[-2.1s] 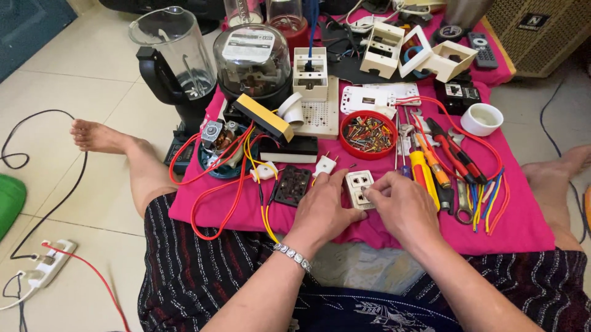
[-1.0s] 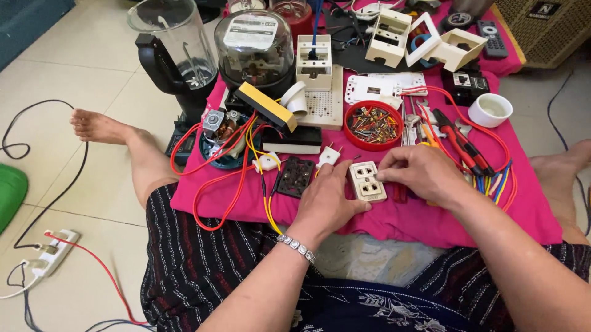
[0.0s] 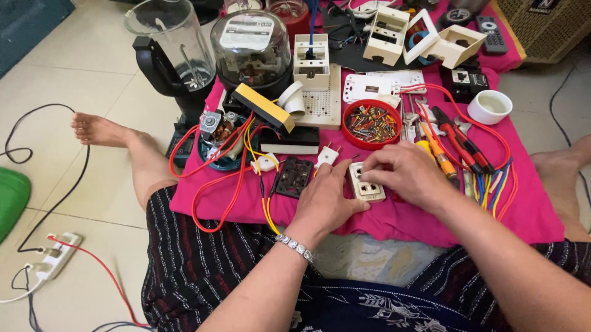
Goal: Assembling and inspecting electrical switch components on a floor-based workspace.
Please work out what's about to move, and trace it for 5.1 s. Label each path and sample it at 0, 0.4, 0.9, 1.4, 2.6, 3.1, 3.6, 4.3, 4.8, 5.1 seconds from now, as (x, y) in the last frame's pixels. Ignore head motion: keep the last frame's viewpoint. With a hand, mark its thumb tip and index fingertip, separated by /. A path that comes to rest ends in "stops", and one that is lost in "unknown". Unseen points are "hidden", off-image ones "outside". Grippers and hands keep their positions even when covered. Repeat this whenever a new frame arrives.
small gray abrasive piece: (361, 177) (357, 179) (364, 177) (356, 180) (365, 176) (374, 174) (361, 178) (363, 178) hidden hidden
right hand: (364, 181)/(368, 178) (361, 180)/(366, 178) (366, 178)/(371, 177) (359, 181)/(366, 178) (367, 175)/(376, 177) (375, 176)/(382, 174) (363, 179)/(371, 178) (366, 179)/(370, 177) (383, 182)/(387, 183) (384, 180)/(387, 182)

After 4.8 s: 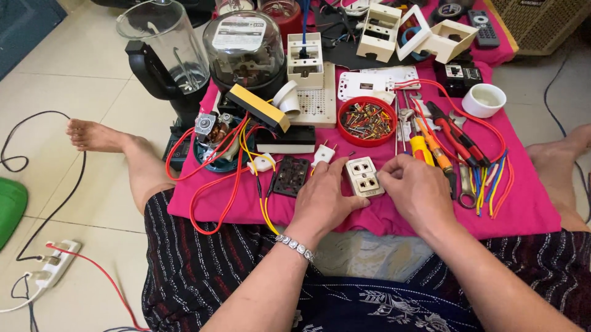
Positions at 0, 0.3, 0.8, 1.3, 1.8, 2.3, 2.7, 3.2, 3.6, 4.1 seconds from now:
left hand: (366, 205)/(344, 161) (366, 206)/(344, 161) (365, 205)/(344, 160) (368, 207)/(346, 162) (365, 207)/(344, 162) (367, 208)/(346, 162) (368, 208)/(347, 163) (374, 205)/(338, 167) (370, 212)/(367, 159) (371, 201)/(355, 171)
right hand: (379, 179)/(383, 179) (380, 176)/(383, 178) (381, 182)/(384, 182) (379, 175)/(380, 177) (383, 185)/(385, 186) (381, 177)/(381, 177) (380, 172)/(383, 174) (398, 188)/(398, 184) (385, 186)/(388, 184) (371, 169)/(372, 168)

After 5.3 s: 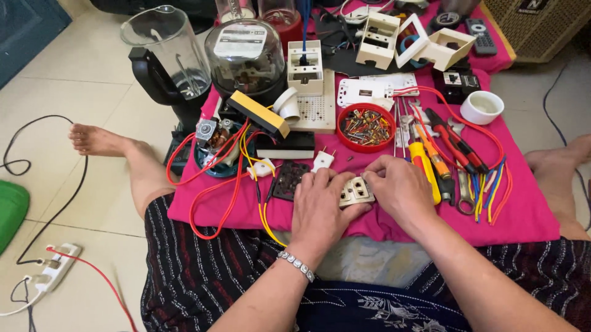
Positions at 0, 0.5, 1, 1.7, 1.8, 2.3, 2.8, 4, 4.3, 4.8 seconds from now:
small gray abrasive piece: hidden (364, 178) (363, 175) (361, 172) (375, 162) (381, 178) (376, 180) (360, 182) stops
left hand: (366, 209)/(353, 178) (366, 209)/(352, 178) (368, 210)/(353, 178) (368, 210)/(353, 178) (369, 209)/(354, 177) (370, 213)/(369, 169) (361, 210)/(355, 164) (370, 205)/(342, 157) stops
right hand: (370, 178)/(369, 176) (370, 182)/(373, 179) (369, 177)/(369, 174) (369, 173)/(371, 171) (380, 163)/(380, 161) (390, 182)/(388, 174) (385, 183)/(381, 177) (365, 185)/(366, 181) stops

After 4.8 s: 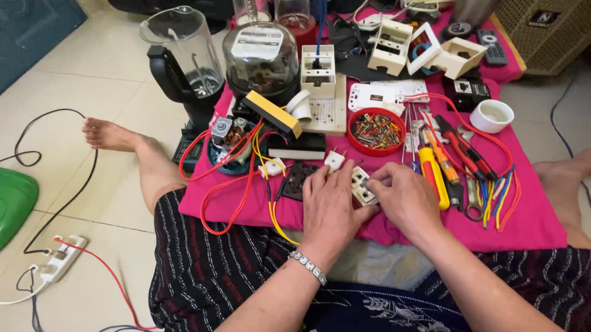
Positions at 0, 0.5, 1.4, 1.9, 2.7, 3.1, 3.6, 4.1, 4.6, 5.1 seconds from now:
small gray abrasive piece: (366, 184) (364, 188) (362, 184) (367, 191) (363, 185) (362, 183) (368, 191) (371, 194) (363, 192) (359, 189)

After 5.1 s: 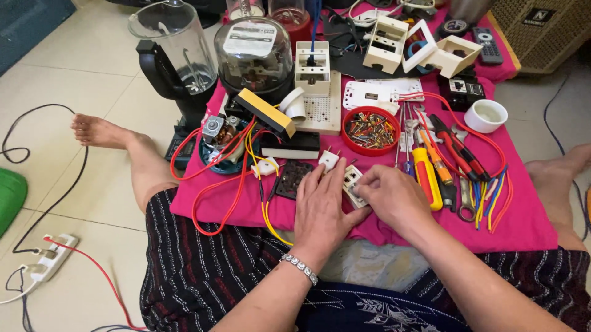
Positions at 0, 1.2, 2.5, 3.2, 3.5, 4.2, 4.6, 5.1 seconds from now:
small gray abrasive piece: (355, 190) (367, 193) (369, 183) (366, 185) (369, 187) (367, 186) (365, 184) (367, 192)
right hand: (359, 193)/(360, 188) (370, 195)/(374, 193) (372, 185)/(374, 182) (372, 188)/(375, 186) (372, 191)/(377, 189) (370, 189)/(375, 187) (368, 187)/(373, 184) (372, 195)/(376, 193)

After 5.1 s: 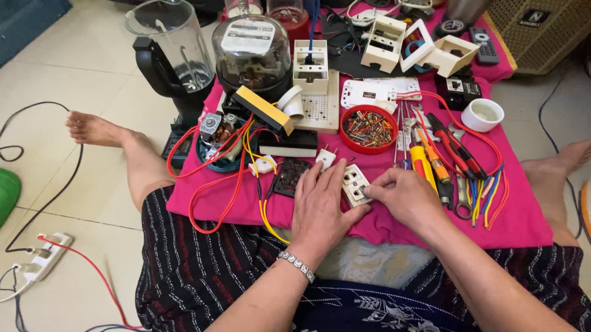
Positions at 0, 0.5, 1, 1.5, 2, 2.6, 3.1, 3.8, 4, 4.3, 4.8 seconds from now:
small gray abrasive piece: (366, 192) (358, 186) (358, 194) (356, 190) (358, 187) (354, 189) (354, 189) (355, 193) (354, 189) stops
right hand: (371, 195)/(374, 193) (365, 190)/(370, 188) (364, 197)/(368, 196) (362, 192)/(363, 190) stops

